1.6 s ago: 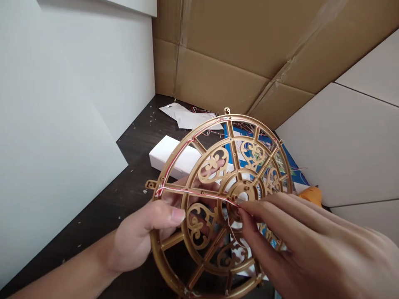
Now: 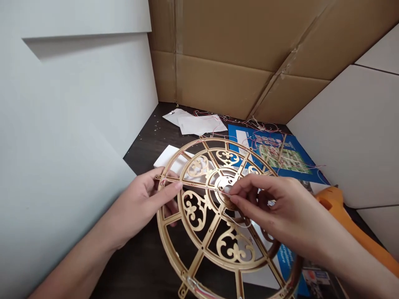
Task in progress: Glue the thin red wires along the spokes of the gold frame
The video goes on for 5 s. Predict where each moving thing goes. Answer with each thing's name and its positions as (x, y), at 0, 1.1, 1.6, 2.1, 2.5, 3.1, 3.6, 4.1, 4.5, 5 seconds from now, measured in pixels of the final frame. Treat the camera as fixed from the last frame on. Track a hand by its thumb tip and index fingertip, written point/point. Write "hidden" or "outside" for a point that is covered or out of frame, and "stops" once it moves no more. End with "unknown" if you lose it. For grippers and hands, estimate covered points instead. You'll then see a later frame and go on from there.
gold ornate wheel frame: (226, 212) (228, 204) (229, 204) (231, 203) (231, 204) stops
thin red and white wires: (215, 189) (220, 189) (221, 189) stops
left hand: (189, 185)/(182, 186) (202, 210)/(214, 190) (215, 220)/(213, 196) (221, 230)/(214, 191) (225, 229)/(215, 193) (228, 232)/(213, 195) (224, 223)/(217, 196) (226, 229)/(221, 195) (225, 225)/(227, 192) (228, 234)/(219, 194)
right hand: (234, 196)/(231, 202) (240, 192)/(232, 202) (240, 191)/(229, 198) (241, 191)/(224, 194) (240, 191)/(225, 193) (241, 189)/(225, 193) (243, 189)/(227, 192) (241, 188)/(227, 194) (241, 189)/(230, 195) (243, 193)/(228, 196)

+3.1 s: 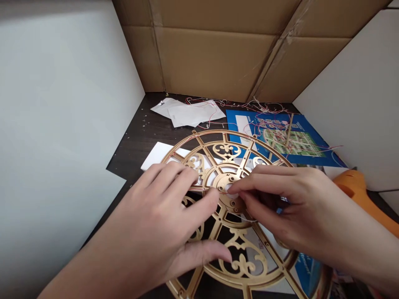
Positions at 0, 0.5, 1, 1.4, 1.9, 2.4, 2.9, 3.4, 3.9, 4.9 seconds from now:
left hand: (232, 248)/(212, 199) (227, 236)/(216, 200) (229, 242)/(222, 199) (229, 237)/(227, 195) (232, 251)/(219, 198) (234, 254)/(216, 200) (230, 248)/(220, 196) (226, 247)/(215, 197) (213, 259)/(215, 194) (226, 240)/(223, 190)
right hand: (245, 191)/(226, 197) (248, 190)/(227, 196) (245, 188)/(229, 196) (245, 190)/(232, 197) (248, 196)/(230, 199) (247, 195)/(228, 194) (248, 197)/(227, 196) (249, 197)/(227, 197) (248, 198)/(226, 197) (241, 206)/(221, 199)

